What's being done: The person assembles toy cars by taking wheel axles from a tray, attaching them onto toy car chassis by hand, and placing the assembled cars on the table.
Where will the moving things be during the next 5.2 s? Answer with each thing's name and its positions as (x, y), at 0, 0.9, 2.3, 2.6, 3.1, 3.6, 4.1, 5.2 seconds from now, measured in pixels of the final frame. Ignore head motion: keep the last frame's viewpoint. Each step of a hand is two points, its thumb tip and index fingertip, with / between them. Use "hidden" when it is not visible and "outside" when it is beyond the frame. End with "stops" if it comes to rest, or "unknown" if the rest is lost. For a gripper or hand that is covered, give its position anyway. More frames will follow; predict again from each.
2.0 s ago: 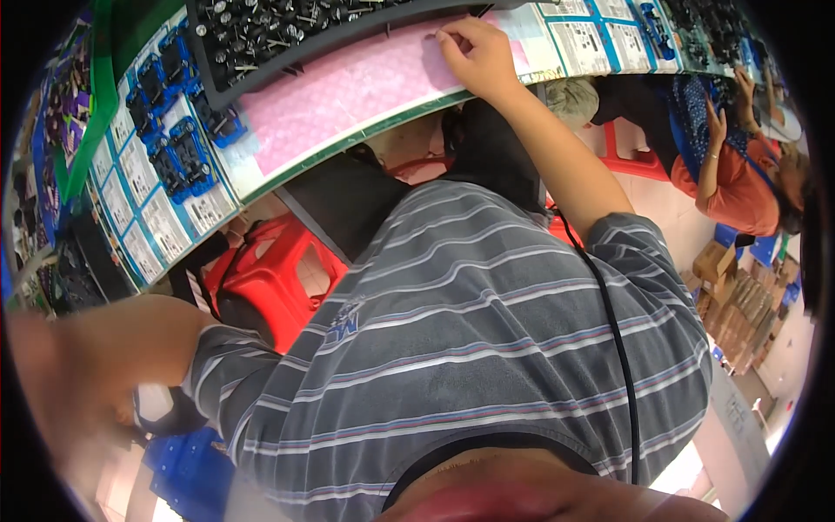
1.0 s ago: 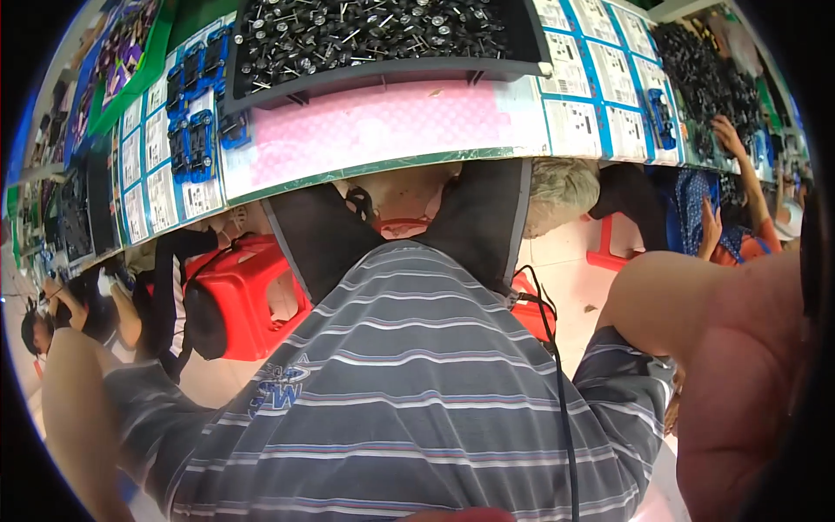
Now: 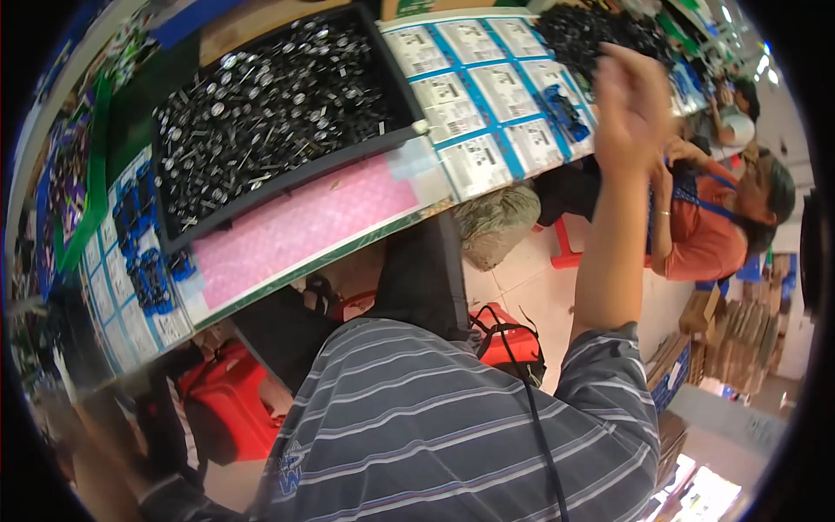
blue toy car chassis: (565, 114) (352, 254) (321, 239) (313, 247) (329, 239) (319, 242) (322, 238) (122, 316)
axle with black wheels: hidden hidden hidden (363, 86) (396, 86) (367, 98) (281, 204) hidden
left hand: (124, 368)/(105, 306) (348, 260)/(343, 225) (308, 251)/(304, 216) (299, 255)/(296, 225) (320, 249)/(317, 217) (312, 251)/(308, 220) (331, 250)/(317, 220) (114, 314)/(119, 305)
right hand: (608, 64)/(611, 46) (406, 255)/(397, 213) (370, 98)/(363, 72) (370, 88)/(368, 76) (391, 83)/(393, 71) (376, 100)/(378, 87) (300, 239)/(300, 210) (566, 113)/(581, 97)

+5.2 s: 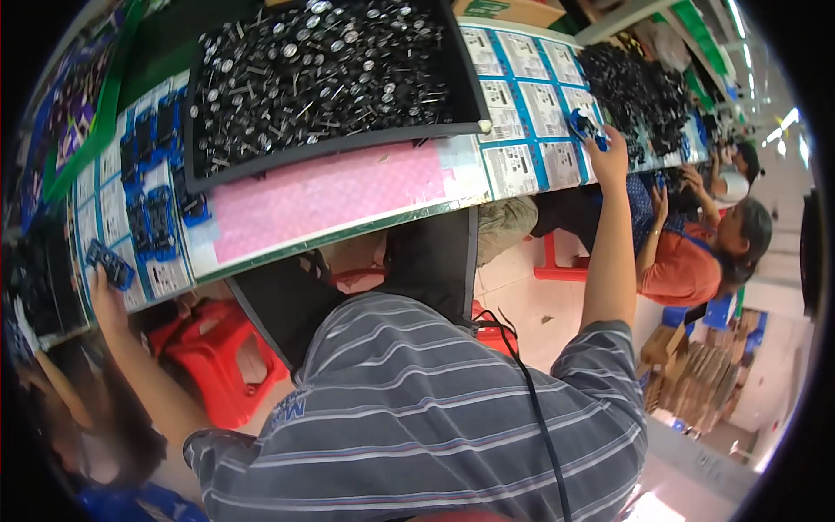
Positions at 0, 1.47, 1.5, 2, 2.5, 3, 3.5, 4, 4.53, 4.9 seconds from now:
blue toy car chassis: (111, 266) (120, 244) stops
blue toy car chassis: (590, 129) (327, 233) (328, 231) (333, 210) (324, 216) (328, 223) (351, 212) (345, 224) (336, 226) (318, 243)
axle with black wheels: hidden (447, 87) (453, 88) (368, 210) (357, 220) (361, 227) (387, 218) (373, 233) (358, 248) (349, 258)
axle with black wheels: hidden hidden hidden hidden hidden (440, 82) (353, 195) (331, 213) (323, 226) (293, 224)
left hand: (99, 262)/(104, 253) (342, 238)/(340, 203) (343, 235)/(341, 201) (344, 218)/(352, 197) (333, 220)/(349, 213) (337, 228)/(348, 208) (373, 222)/(375, 210) (365, 238)/(370, 230) (370, 242)/(366, 232) (319, 245)/(315, 220)
right hand: (591, 138)/(608, 127) (450, 71)/(442, 61) (451, 74)/(442, 65) (373, 231)/(372, 185) (441, 88)/(449, 71) (445, 85)/(438, 76) (360, 225)/(357, 210) (345, 243)/(336, 186) (332, 246)/(329, 203) (381, 193)/(387, 168)

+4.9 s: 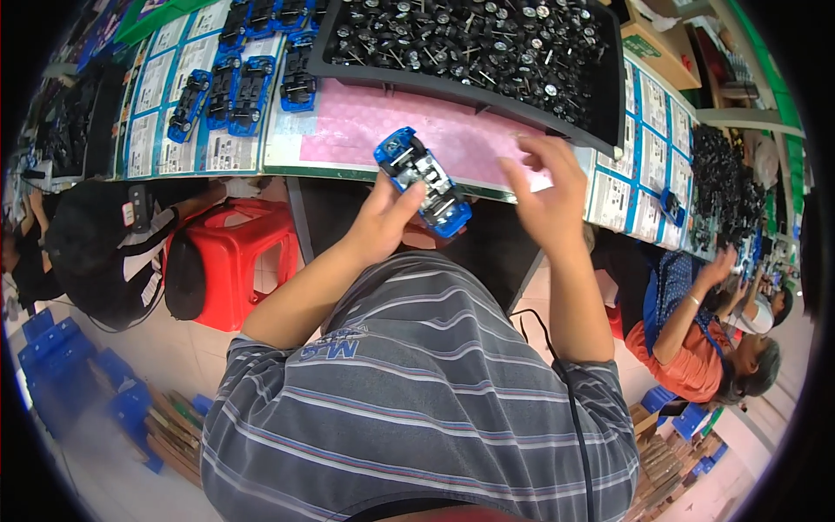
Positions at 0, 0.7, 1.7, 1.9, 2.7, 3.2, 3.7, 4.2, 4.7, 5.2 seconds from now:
blue toy car chassis: (421, 181) (157, 77) (201, 37) stops
blue toy car chassis: (671, 206) (666, 210) (641, 187) (511, 172) (449, 164) (470, 165) (451, 170) (454, 166) (369, 163) (150, 77)
axle with black wheels: hidden hidden hidden hidden (565, 118) (489, 180) (473, 183) (438, 187) (398, 192) hidden
axle with black wheels: hidden hidden hidden hidden hidden hidden (560, 86) (444, 158) (355, 142) hidden
left hand: (422, 183)/(422, 158) (160, 86)/(165, 88) (292, 64)/(300, 59) (478, 179)/(491, 161) (452, 176)/(453, 154) (471, 177)/(470, 154) (462, 184)/(462, 162) (474, 201)/(469, 171) (372, 173)/(368, 138) (138, 73)/(150, 71)
right hand: (508, 162)/(523, 142) (659, 223)/(679, 204) (622, 215)/(636, 211) (501, 223)/(525, 184) (566, 130)/(574, 120) (503, 193)/(517, 178) (563, 85)/(565, 84) (449, 184)/(461, 164) (521, 149)/(529, 157) (517, 143)/(528, 157)

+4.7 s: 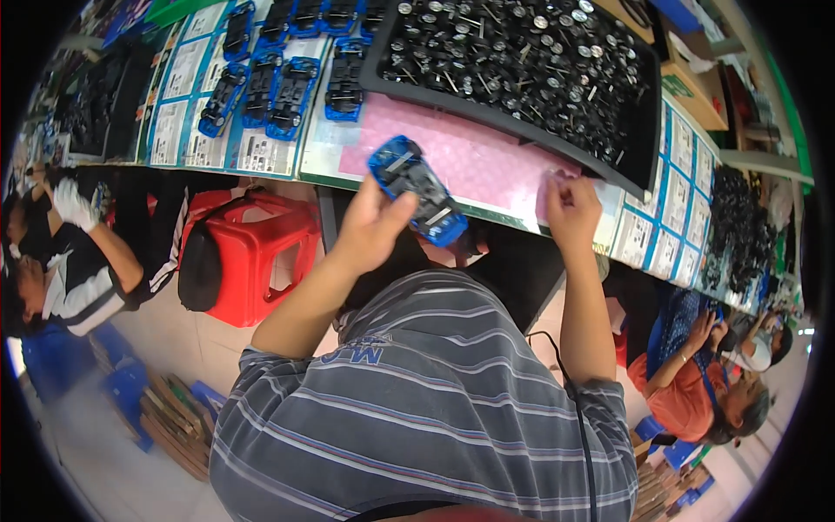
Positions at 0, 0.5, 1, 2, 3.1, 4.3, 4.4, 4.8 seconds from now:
blue toy car chassis: (416, 191) (183, 65) (224, 39) stops
blue toy car chassis: hidden hidden hidden (704, 244) (513, 213) (492, 196) (486, 195) (501, 203)
axle with black wheels: hidden hidden hidden hidden (599, 139) (509, 211) (504, 211) (516, 221)
left hand: (414, 197)/(410, 160) (169, 60)/(181, 59) (217, 25)/(216, 32) (453, 184)/(455, 180) (519, 232)/(514, 225) (494, 204)/(495, 174) (491, 203)/(491, 176) (503, 212)/(505, 197)
right hand: (554, 183)/(561, 191) (551, 176)/(560, 190) (552, 178)/(560, 192) (680, 218)/(695, 220) (605, 145)/(605, 135) (589, 135)/(593, 129) (597, 127)/(602, 122) (594, 134)/(588, 120)

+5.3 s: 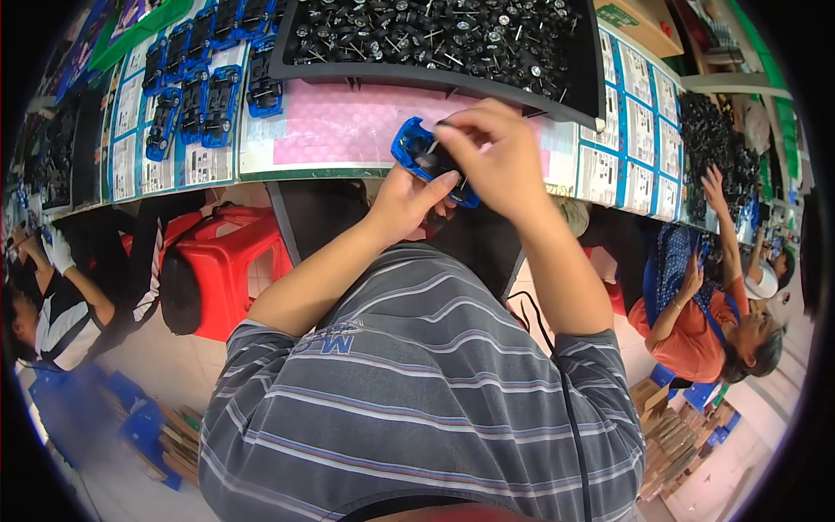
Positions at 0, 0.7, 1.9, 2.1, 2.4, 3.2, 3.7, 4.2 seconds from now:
blue toy car chassis: (433, 162) (410, 164) (115, 150) (134, 145) (150, 135) (144, 135) hidden hidden
axle with black wheels: (434, 144) (397, 162) hidden hidden hidden hidden hidden hidden
left hand: (457, 177)/(453, 163) (431, 191)/(428, 184) (106, 144)/(114, 139) (130, 135)/(134, 136) (144, 126)/(148, 127) (215, 174)/(208, 179) (213, 173)/(210, 179) (238, 171)/(235, 180)
right hand: (446, 135)/(451, 126) (404, 186)/(411, 139) (492, 122)/(499, 127) (487, 121)/(495, 125) (492, 122)/(498, 126) (532, 120)/(536, 122) (504, 77)/(512, 71) (605, 122)/(616, 120)

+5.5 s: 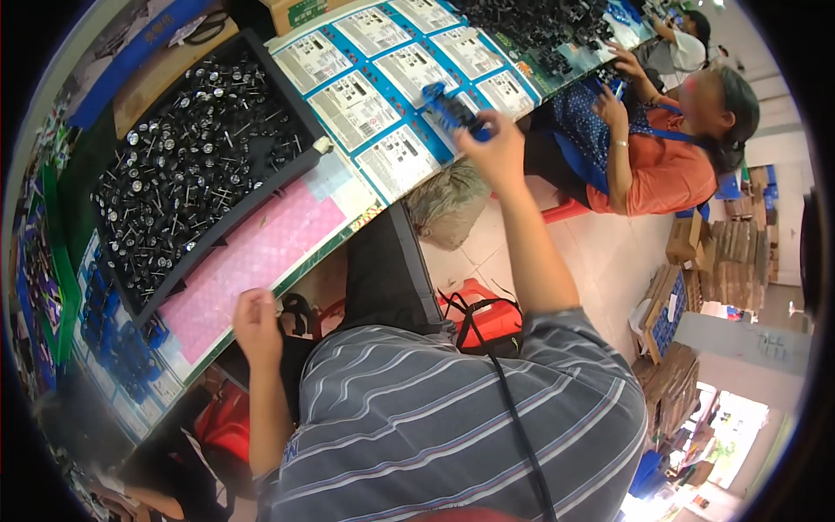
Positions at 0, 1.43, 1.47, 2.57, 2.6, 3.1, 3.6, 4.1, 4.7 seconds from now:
blue toy car chassis: (454, 114) (274, 298) (274, 298) (259, 316) (255, 321) (153, 415) (129, 379) stops
axle with black wheels: hidden (303, 295) (303, 296) (289, 314) (286, 321) hidden hidden hidden hidden
axle with black wheels: hidden (276, 143) (280, 140) (241, 307) (238, 311) hidden hidden hidden hidden
left hand: (269, 292)/(271, 294) (286, 299)/(286, 288) (287, 299)/(287, 288) (270, 317)/(257, 295) (265, 320)/(251, 297) (154, 414)/(151, 405) (127, 377)/(133, 375) (173, 400)/(181, 394) (239, 366)/(246, 375)
right hand: (462, 130)/(484, 117) (280, 150)/(278, 143) (283, 147)/(281, 139) (264, 236)/(270, 225) (272, 216)/(281, 210) (309, 189)/(320, 189) (315, 190)/(322, 190) (315, 191)/(323, 191) (299, 190)/(310, 190)

